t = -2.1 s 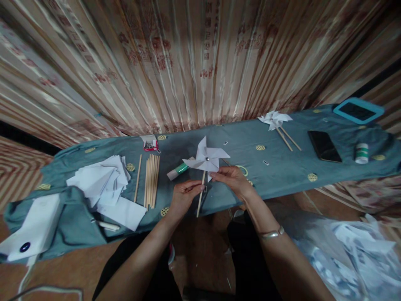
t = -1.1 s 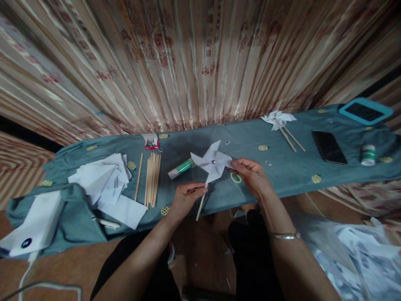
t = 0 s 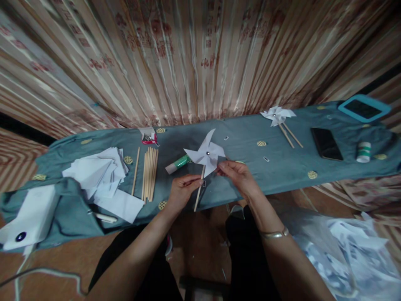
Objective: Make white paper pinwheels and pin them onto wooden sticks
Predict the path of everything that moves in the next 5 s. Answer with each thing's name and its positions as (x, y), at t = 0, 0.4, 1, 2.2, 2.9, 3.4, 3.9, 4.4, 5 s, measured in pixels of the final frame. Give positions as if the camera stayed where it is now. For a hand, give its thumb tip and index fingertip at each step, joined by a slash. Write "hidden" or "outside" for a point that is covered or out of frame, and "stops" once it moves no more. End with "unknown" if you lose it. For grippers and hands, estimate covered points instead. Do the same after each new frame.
right hand: (218, 165)/(216, 171) (226, 160)/(225, 167) (224, 160)/(225, 163) (214, 169)/(214, 171) (235, 157)/(234, 167) (225, 160)/(224, 163) (213, 167)/(212, 171) (206, 172)/(204, 175) (223, 161)/(223, 170)

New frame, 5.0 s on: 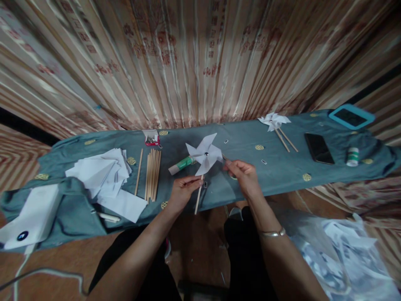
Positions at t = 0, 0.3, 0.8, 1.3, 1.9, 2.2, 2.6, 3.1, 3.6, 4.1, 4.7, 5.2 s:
white paper pinwheel on a wooden stick: (206, 156) (210, 157) (210, 157) (207, 156) (209, 156) (209, 157) (210, 158) (212, 158) (208, 156) (209, 157) (208, 156) (214, 157)
right hand: (225, 162)/(225, 171) (228, 161)/(226, 163) (226, 162)/(226, 164) (216, 169)/(216, 174) (212, 172)/(213, 177) (206, 176)/(206, 181) (235, 159)/(233, 167) (228, 161)/(228, 166) (219, 168)/(220, 173) (211, 173)/(212, 179) (218, 168)/(218, 178) (231, 154)/(225, 156)

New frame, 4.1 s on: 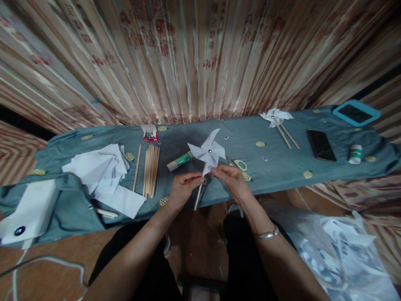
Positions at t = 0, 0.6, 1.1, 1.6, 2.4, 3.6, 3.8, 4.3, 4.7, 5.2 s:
white paper pinwheel on a wooden stick: (209, 153) (208, 151) (218, 138) (216, 120) (207, 113) (197, 106) (195, 109) (225, 103) (251, 128) (269, 115)
left hand: (208, 179)/(204, 175) (206, 178)/(203, 173) (212, 179)/(210, 176) (209, 170)/(207, 168) (207, 165)/(205, 163) (203, 158)/(201, 155) (201, 158)/(198, 155) (206, 164)/(204, 161) (217, 175)/(214, 170) (219, 177)/(216, 174)
right hand: (211, 170)/(212, 175) (217, 165)/(217, 174) (231, 150)/(225, 152) (226, 146)/(223, 152) (215, 146)/(214, 151) (196, 173)/(199, 173) (195, 170)/(195, 172) (221, 155)/(222, 161) (253, 160)/(253, 163) (276, 140)/(279, 141)

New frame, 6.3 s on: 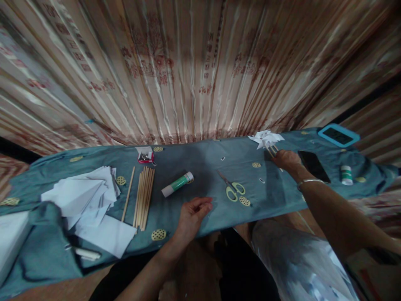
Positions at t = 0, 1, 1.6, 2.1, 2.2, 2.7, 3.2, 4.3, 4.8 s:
square sheet of white paper: hidden hidden hidden hidden hidden (70, 206) (74, 206) hidden (54, 206)
left hand: (214, 206)/(213, 202) (182, 208)/(183, 213) unknown
right hand: (270, 157)/(274, 156) (189, 206)/(184, 204) stops

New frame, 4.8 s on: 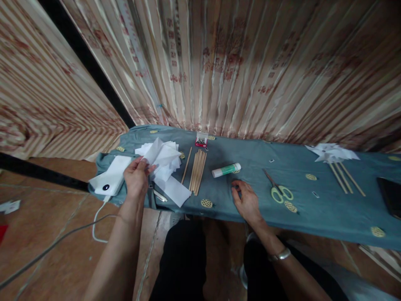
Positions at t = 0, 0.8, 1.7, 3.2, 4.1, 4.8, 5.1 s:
square sheet of white paper: (152, 155) (248, 187) (252, 196) (247, 197) (251, 199) (262, 190) (253, 194)
left hand: (148, 159)/(146, 159) (246, 205)/(255, 191) (242, 201)/(243, 198) (242, 222)/(249, 207) (236, 223)/(249, 208) (260, 205)/(272, 198) (247, 202)/(250, 203)
right hand: (234, 188)/(231, 185) (252, 189)/(253, 176) (259, 208)/(256, 208) (254, 197)/(254, 193) (265, 207)/(262, 199) (267, 207)/(260, 200) (259, 214)/(253, 204)

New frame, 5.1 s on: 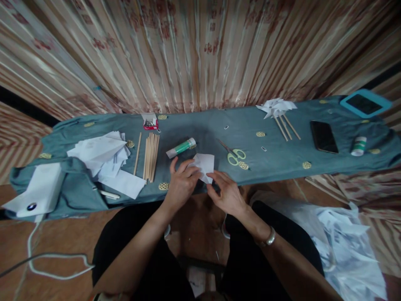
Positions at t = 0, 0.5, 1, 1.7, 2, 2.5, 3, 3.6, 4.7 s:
square sheet of white paper: (204, 166) (203, 174) (200, 173) (198, 173) (198, 172) (199, 172) (200, 172) (200, 174) (196, 179)
left hand: (200, 176)/(204, 176) (196, 183)/(200, 180) (192, 179)/(193, 174) (202, 194)/(206, 180) (203, 195)/(206, 178) (203, 195)/(206, 178) (203, 194)/(207, 178) (186, 197)/(191, 180) (187, 188)/(187, 172)
right hand: (211, 184)/(205, 175) (213, 180)/(207, 178) (209, 176)/(211, 179) (208, 173)/(211, 177) (209, 173)/(211, 176) (209, 173)/(211, 176) (207, 175)/(212, 176) (215, 175)/(216, 175) (210, 178)/(212, 178)

